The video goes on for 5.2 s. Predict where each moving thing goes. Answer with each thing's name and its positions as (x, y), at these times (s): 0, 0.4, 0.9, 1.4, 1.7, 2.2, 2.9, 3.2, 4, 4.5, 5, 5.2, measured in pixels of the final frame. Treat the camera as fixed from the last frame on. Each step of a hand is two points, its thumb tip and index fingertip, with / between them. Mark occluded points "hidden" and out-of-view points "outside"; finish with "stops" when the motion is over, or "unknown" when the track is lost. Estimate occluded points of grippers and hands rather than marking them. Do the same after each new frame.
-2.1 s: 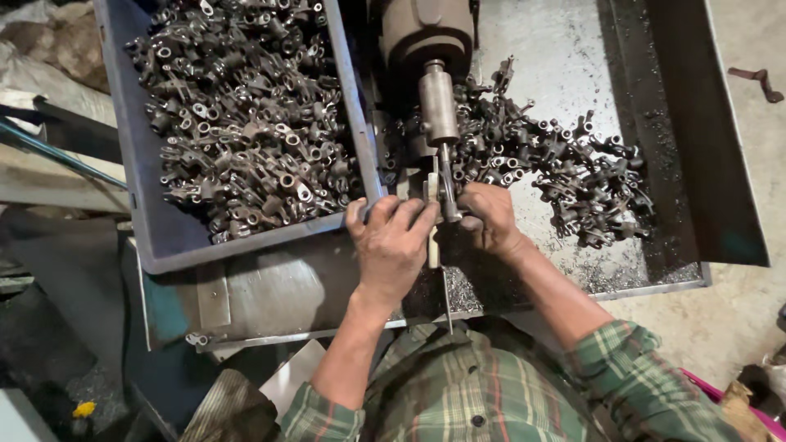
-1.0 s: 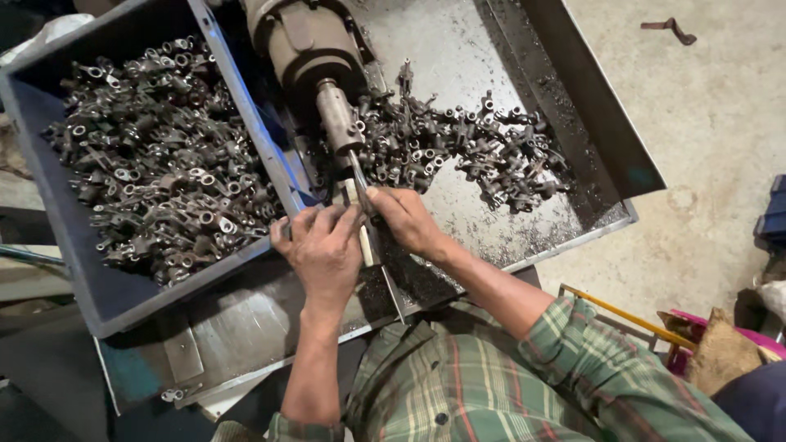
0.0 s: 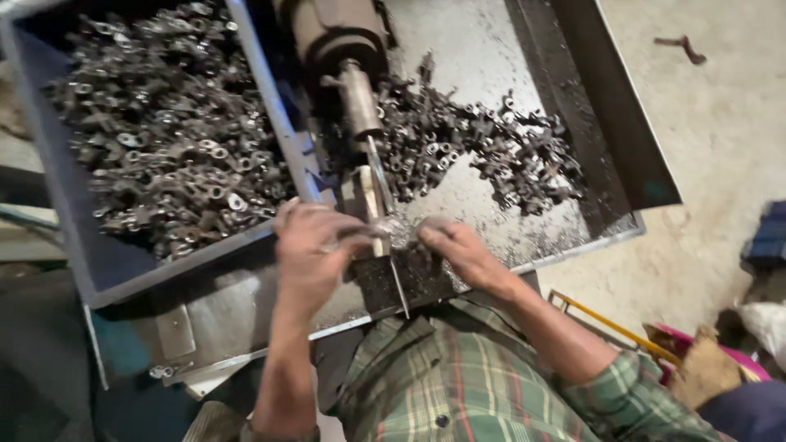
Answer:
small metal rocker arm: hidden (545, 209) (403, 221) (389, 200) (387, 192) (385, 188) (352, 204) (277, 194) hidden hidden hidden hidden
small metal rocker arm: hidden hidden hidden hidden hidden hidden hidden (517, 206) (394, 213) (386, 200) stops
left hand: (366, 242)/(359, 231) (344, 214)/(330, 198) (390, 235)/(375, 209) (375, 208)/(372, 195) (374, 206)/(371, 194) (372, 201)/(370, 192) (346, 220)/(343, 207) (257, 202)/(268, 188) (384, 229)/(379, 216) (373, 215)/(373, 204) (371, 206)/(371, 196) (367, 205)/(368, 192)
right hand: (421, 231)/(417, 242) (540, 216)/(548, 202) (431, 220)/(426, 206) (401, 185)/(404, 184) (392, 163)/(393, 204) (392, 155)/(377, 179) (443, 211)/(444, 227) (501, 212)/(517, 202) (415, 193)/(410, 214) (389, 177)/(408, 219) (395, 165)/(380, 193) (386, 163)/(370, 191)

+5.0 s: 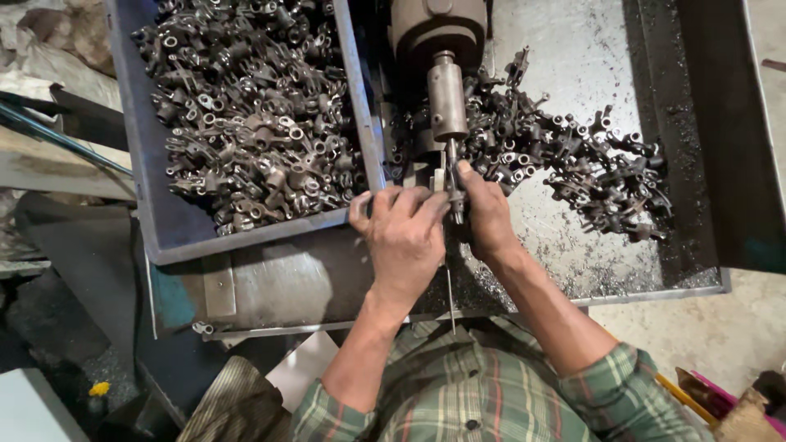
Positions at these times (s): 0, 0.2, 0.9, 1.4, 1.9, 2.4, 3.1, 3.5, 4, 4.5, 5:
small metal rocker arm: (456, 198) (452, 197) (450, 239) hidden hidden hidden hidden hidden hidden hidden hidden
small metal rocker arm: hidden hidden hidden (573, 191) (463, 230) (458, 209) (454, 196) (454, 193) (446, 191) (361, 184) hidden
small metal rocker arm: hidden hidden hidden hidden hidden hidden hidden hidden hidden (579, 187) (537, 199)
left hand: (442, 209)/(444, 199) (437, 206)/(440, 194) (424, 242)/(428, 232) (419, 206)/(409, 187) (453, 237)/(442, 212) (441, 218)/(443, 207) (437, 208)/(440, 199) (437, 202)/(442, 195) (438, 203)/(437, 195) (359, 196)/(359, 182) (448, 240)/(426, 187)
right hand: (468, 166)/(447, 193) (461, 164)/(436, 189) (488, 227)/(484, 241) (552, 202)/(561, 184) (491, 236)/(490, 221) (474, 203)/(473, 200) (468, 167)/(441, 191) (468, 158)/(441, 179) (459, 167)/(433, 193) (565, 197)/(579, 189) (541, 205)/(542, 195)

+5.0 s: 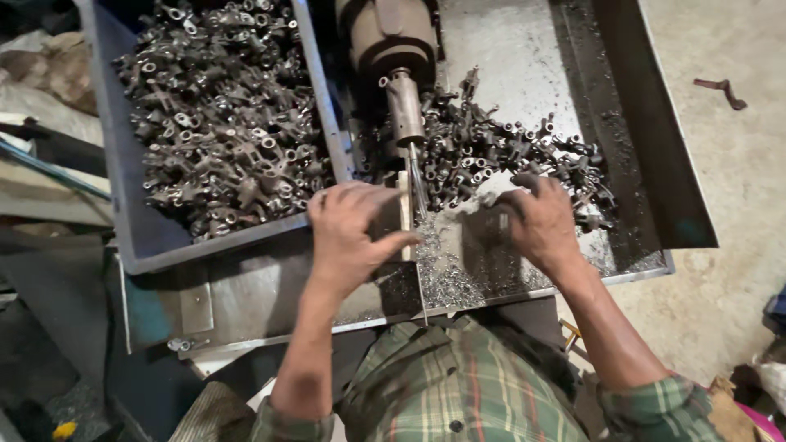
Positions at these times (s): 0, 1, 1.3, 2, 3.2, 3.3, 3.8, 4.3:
small metal rocker arm: (499, 203) (423, 224) (408, 227) (399, 200) (401, 194) (401, 210) (291, 180) hidden
left hand: (417, 240)/(393, 192) (410, 247)/(401, 212) (395, 234)/(384, 207) (405, 209)/(391, 189) (391, 220)/(385, 193) (394, 224)/(387, 203) (286, 197)/(298, 189) (393, 215)/(381, 198)
right hand: (503, 208)/(503, 199) (446, 230)/(434, 215) (438, 234)/(423, 216) (406, 184)/(406, 215) (410, 175)/(387, 202) (415, 181)/(393, 207) (530, 214)/(539, 205) (518, 229)/(520, 209)

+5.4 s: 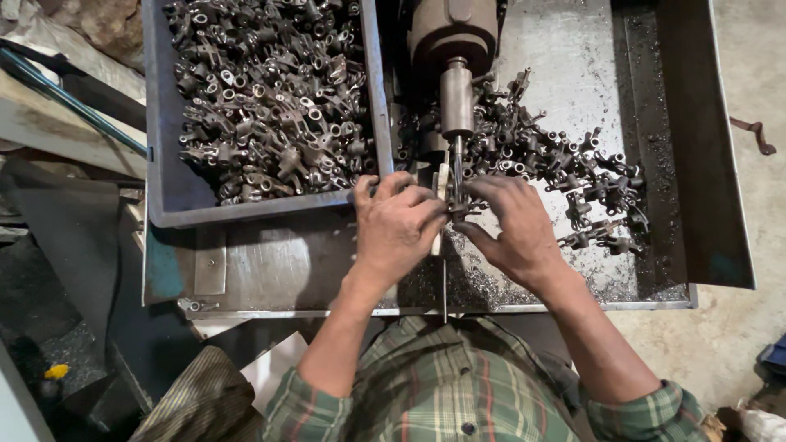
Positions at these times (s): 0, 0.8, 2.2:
small metal rocker arm: (458, 210) (460, 208) (446, 193)
right hand: (460, 226)/(472, 184) (474, 175)/(472, 222) (465, 164)/(453, 205)

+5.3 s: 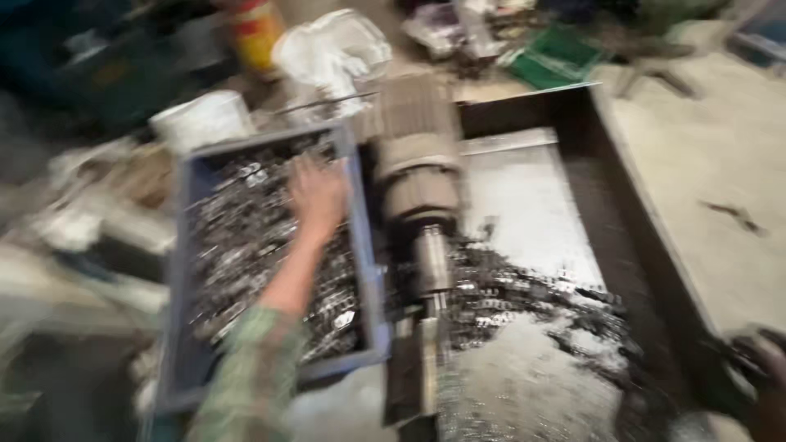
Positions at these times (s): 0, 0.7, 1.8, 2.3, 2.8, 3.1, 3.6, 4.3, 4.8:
small metal rocker arm: (743, 356) (720, 338) hidden hidden hidden (456, 369) (448, 354) (445, 340) (438, 340)
left hand: (341, 161)/(312, 144) (291, 262)/(280, 213) (285, 211)/(230, 181) (347, 193)/(327, 165) (389, 308)/(375, 288) (446, 392)/(437, 356) (434, 365)/(434, 353) (430, 352)/(432, 342) (426, 351)/(425, 336)
right hand: (766, 344)/(763, 334) (741, 332)/(735, 321) unknown

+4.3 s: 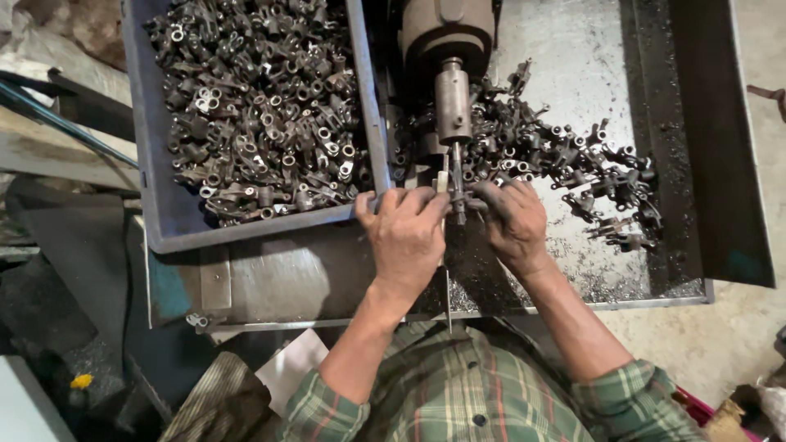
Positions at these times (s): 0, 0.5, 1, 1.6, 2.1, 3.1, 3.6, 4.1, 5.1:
small metal rocker arm: (459, 200) (452, 199) (375, 202) hidden hidden hidden hidden hidden hidden
small metal rocker arm: hidden hidden hidden (588, 218) (459, 217) (461, 200) (454, 197) (431, 224) hidden
small metal rocker arm: hidden hidden hidden hidden (550, 207) (550, 207) (550, 207) (550, 207) (459, 216)
left hand: (443, 210)/(446, 200) (439, 210)/(438, 194) (374, 212)/(372, 201) (452, 236)/(440, 207) (450, 232)/(446, 220) (440, 210)/(444, 202) (442, 205)/(442, 195) (406, 225)/(405, 216) (445, 227)/(444, 218)
right hand: (485, 202)/(475, 184) (464, 215)/(470, 182) (537, 238)/(566, 223) (601, 226)/(611, 215) (480, 222)/(475, 205) (485, 205)/(485, 183) (476, 198)/(482, 174) (506, 242)/(516, 214) (477, 222)/(476, 203)

